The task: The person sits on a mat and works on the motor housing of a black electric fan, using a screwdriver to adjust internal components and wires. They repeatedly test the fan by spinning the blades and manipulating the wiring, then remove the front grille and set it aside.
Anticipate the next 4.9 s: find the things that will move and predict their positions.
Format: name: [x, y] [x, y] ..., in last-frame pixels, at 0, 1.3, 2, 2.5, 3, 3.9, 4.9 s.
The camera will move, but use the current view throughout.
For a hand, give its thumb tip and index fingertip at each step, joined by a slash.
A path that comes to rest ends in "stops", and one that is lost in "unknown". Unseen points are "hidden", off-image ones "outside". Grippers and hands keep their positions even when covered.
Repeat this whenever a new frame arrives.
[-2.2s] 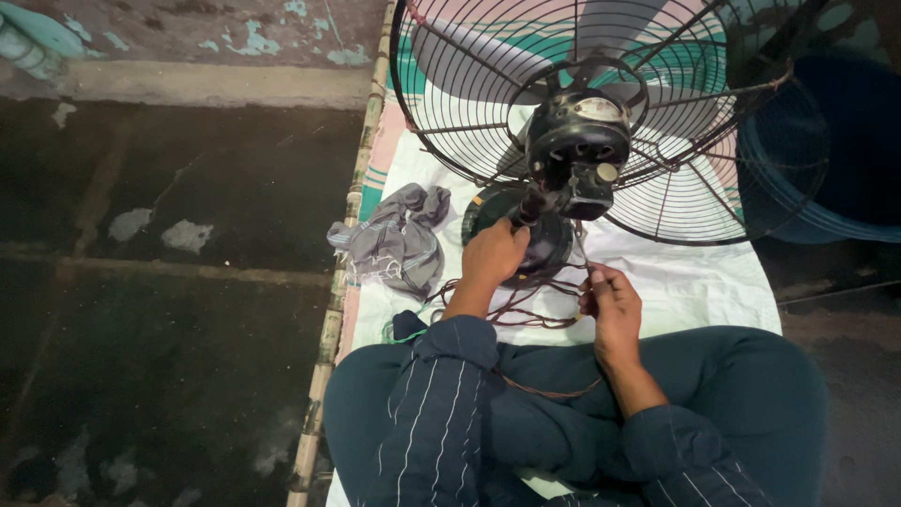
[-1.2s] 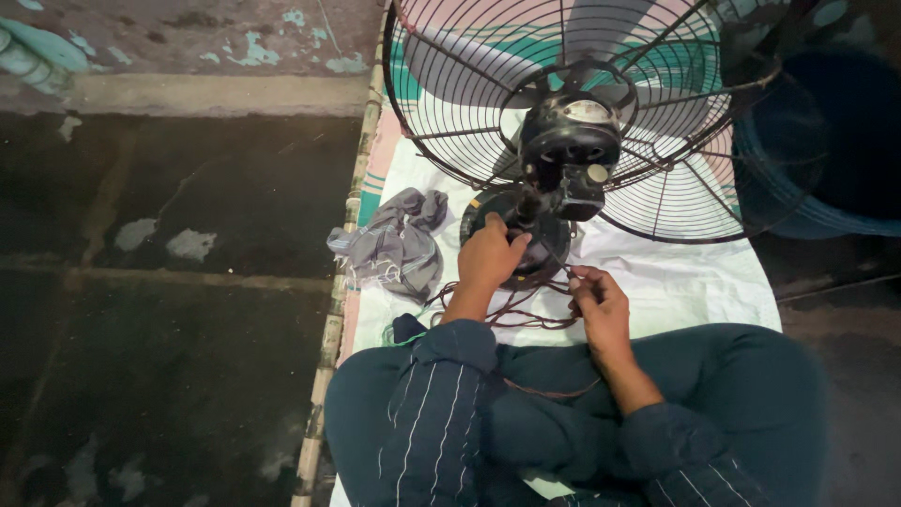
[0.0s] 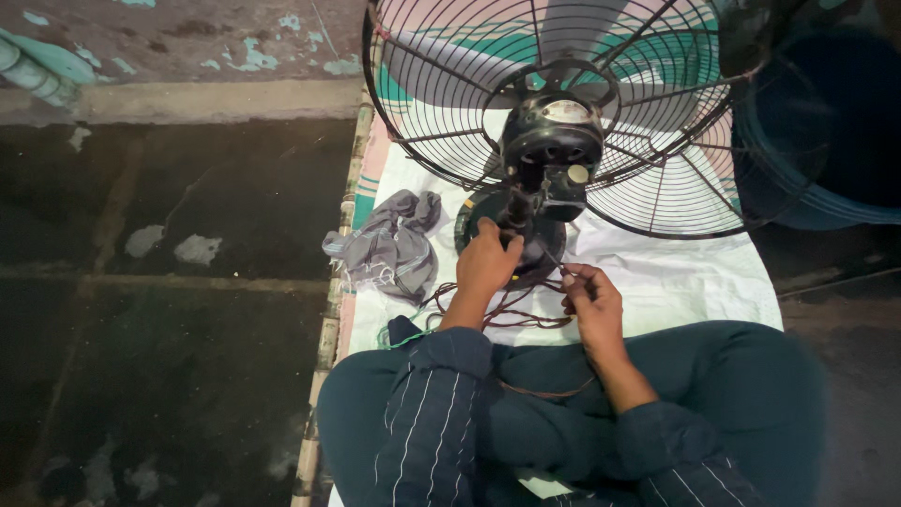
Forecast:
dark-handled screwdriver: [566, 270] [565, 268] [567, 268] [566, 268] [568, 267] [632, 246] [597, 224]
right hand: [568, 279]/[567, 270] [568, 278]/[566, 267] [569, 277]/[567, 267] [567, 276]/[566, 267] [566, 277]/[570, 266] [629, 257]/[641, 243] [587, 230]/[598, 220]

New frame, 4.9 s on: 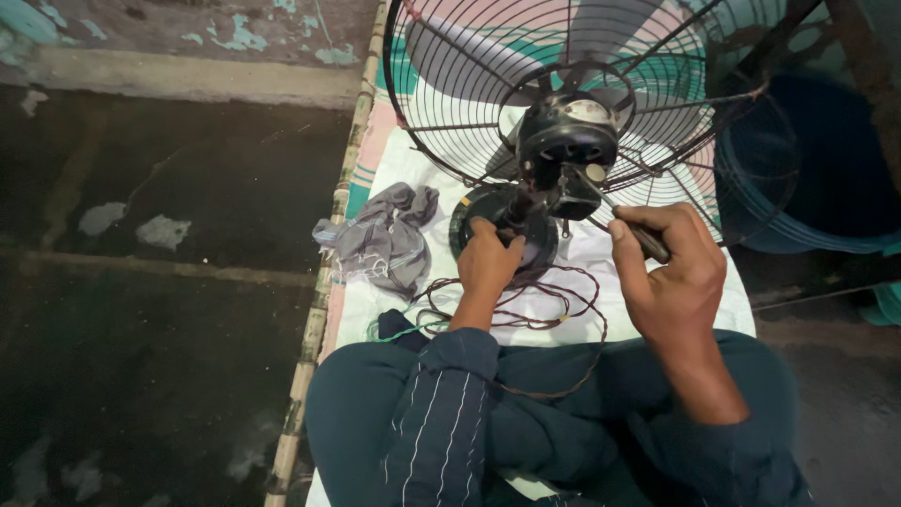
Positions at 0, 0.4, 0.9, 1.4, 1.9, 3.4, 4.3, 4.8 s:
dark-handled screwdriver: [622, 218] [640, 188] [591, 40] [559, 18] [559, 19] [583, 85] [668, 156] [672, 223]
right hand: [611, 223]/[624, 214] [629, 184]/[638, 184] [564, 30]/[597, 23] [531, 37]/[574, 13] [519, 35]/[569, 5] [581, 92]/[577, 74] [664, 172]/[684, 144] [678, 230]/[678, 216]

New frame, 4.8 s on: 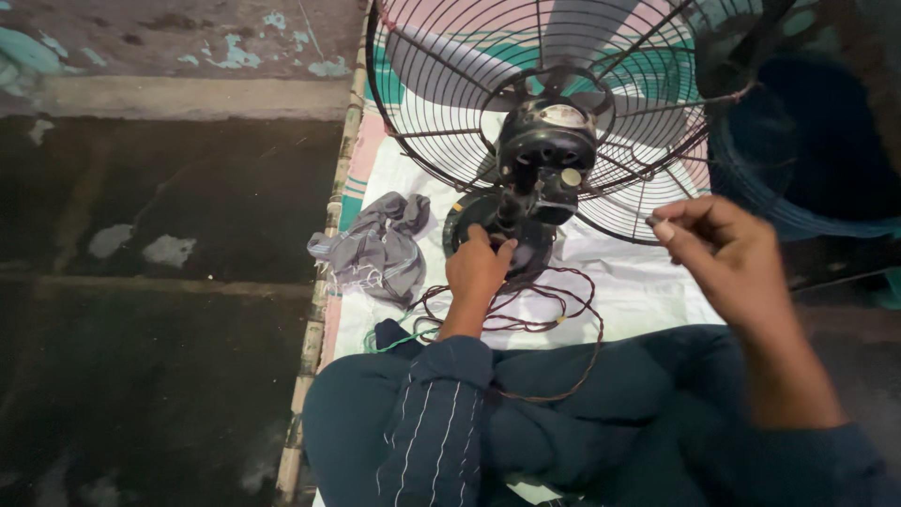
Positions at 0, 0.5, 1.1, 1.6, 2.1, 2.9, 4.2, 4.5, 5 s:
dark-handled screwdriver: [656, 223] [612, 278] [595, 283] [596, 286] [598, 286] [599, 290] [557, 274] [563, 274] [609, 256]
left hand: [513, 242]/[487, 245] [513, 242]/[485, 245] [510, 242]/[487, 249] [510, 241]/[488, 250] [511, 238]/[491, 248] [511, 247]/[486, 244] [507, 239]/[487, 245] [508, 239]/[489, 248] [509, 212]/[500, 206]
right hand: [662, 229]/[662, 216] [625, 273]/[612, 274] [605, 283]/[594, 282] [606, 284]/[596, 283] [607, 285]/[599, 284] [608, 287]/[600, 285] [554, 278]/[557, 273] [561, 278]/[561, 273] [616, 267]/[614, 251]

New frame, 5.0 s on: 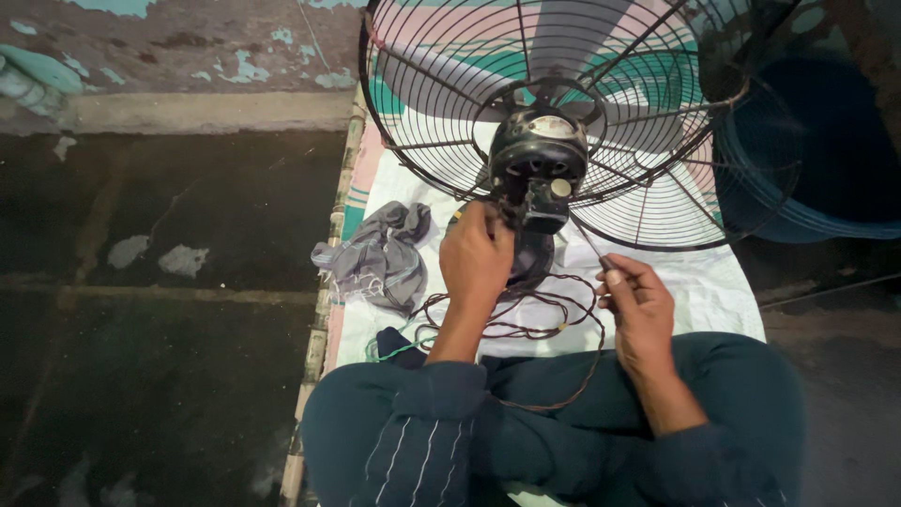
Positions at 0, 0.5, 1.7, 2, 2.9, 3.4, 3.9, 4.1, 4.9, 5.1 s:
dark-handled screwdriver: [605, 263] [627, 252] [619, 239] [642, 254] [627, 256] [627, 259] [632, 258] [638, 262] [654, 261] [665, 239]
left hand: [502, 220]/[493, 214] [562, 228]/[516, 185] [570, 233]/[519, 190] [563, 232]/[512, 192] [482, 226]/[462, 218] [476, 235]/[455, 222] [478, 241]/[455, 229] [479, 242]/[458, 228] [522, 242]/[492, 216] [547, 235]/[498, 194]
right hand: [612, 274]/[610, 258] [629, 262]/[635, 247] [619, 247]/[623, 231] [652, 266]/[652, 254] [632, 262]/[636, 261] [623, 259]/[633, 257] [625, 253]/[627, 250] [632, 261]/[632, 259] [656, 269]/[651, 257] [672, 248]/[667, 233]

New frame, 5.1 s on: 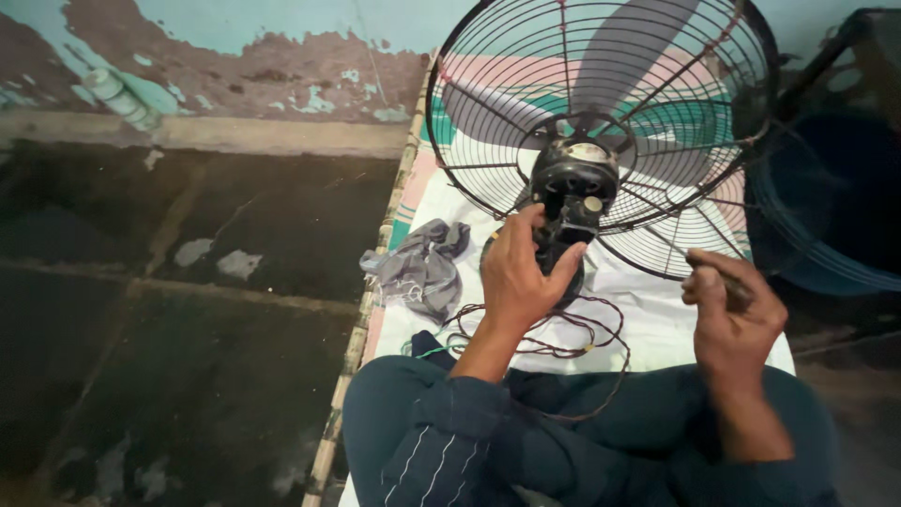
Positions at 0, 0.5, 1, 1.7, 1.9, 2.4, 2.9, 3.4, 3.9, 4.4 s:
dark-handled screwdriver: [695, 261] [674, 250] [663, 251] [639, 258] [599, 244] [575, 231] [592, 226] [646, 208] [689, 189] [668, 201]
left hand: [581, 248]/[539, 206] [593, 253]/[547, 203] [598, 259]/[561, 205] [592, 253]/[529, 191] [588, 251]/[533, 188] [579, 253]/[537, 193] [586, 248]/[536, 195] [591, 249]/[539, 192] [590, 251]/[567, 214] [594, 253]/[573, 215]
right hand: [702, 269]/[698, 256] [669, 245]/[672, 244] [657, 252]/[663, 245] [631, 264]/[645, 249] [596, 257]/[609, 239] [571, 240]/[579, 223] [584, 234]/[595, 219] [642, 215]/[664, 217] [683, 192]/[695, 189] [669, 210]/[680, 198]

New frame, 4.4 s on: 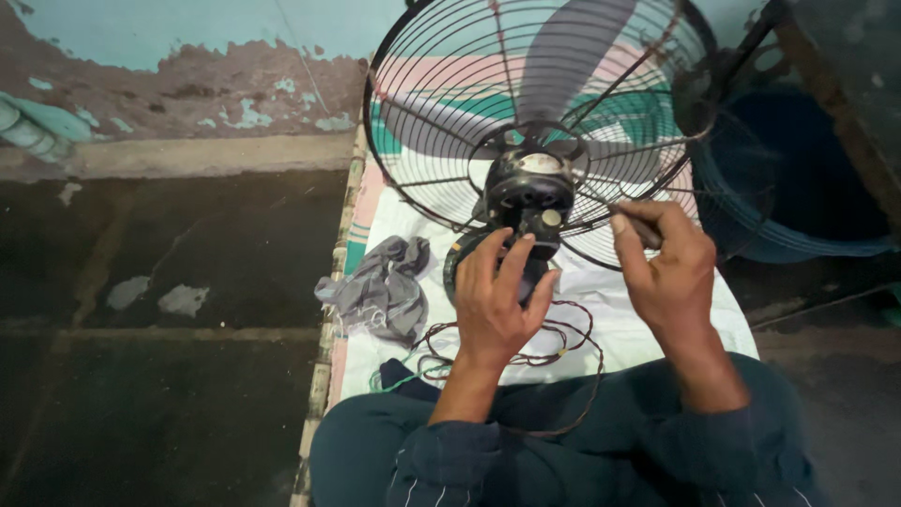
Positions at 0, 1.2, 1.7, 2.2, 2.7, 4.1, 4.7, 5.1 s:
dark-handled screwdriver: [619, 214] [648, 209] [606, 228] [580, 158] [496, 88] [544, 98] [656, 146] [651, 150]
right hand: [622, 223]/[631, 210] [648, 209]/[649, 195] [604, 239]/[609, 225] [570, 162]/[584, 148] [472, 87]/[493, 62] [528, 92]/[550, 84] [666, 136]/[670, 139] [666, 137]/[668, 144]

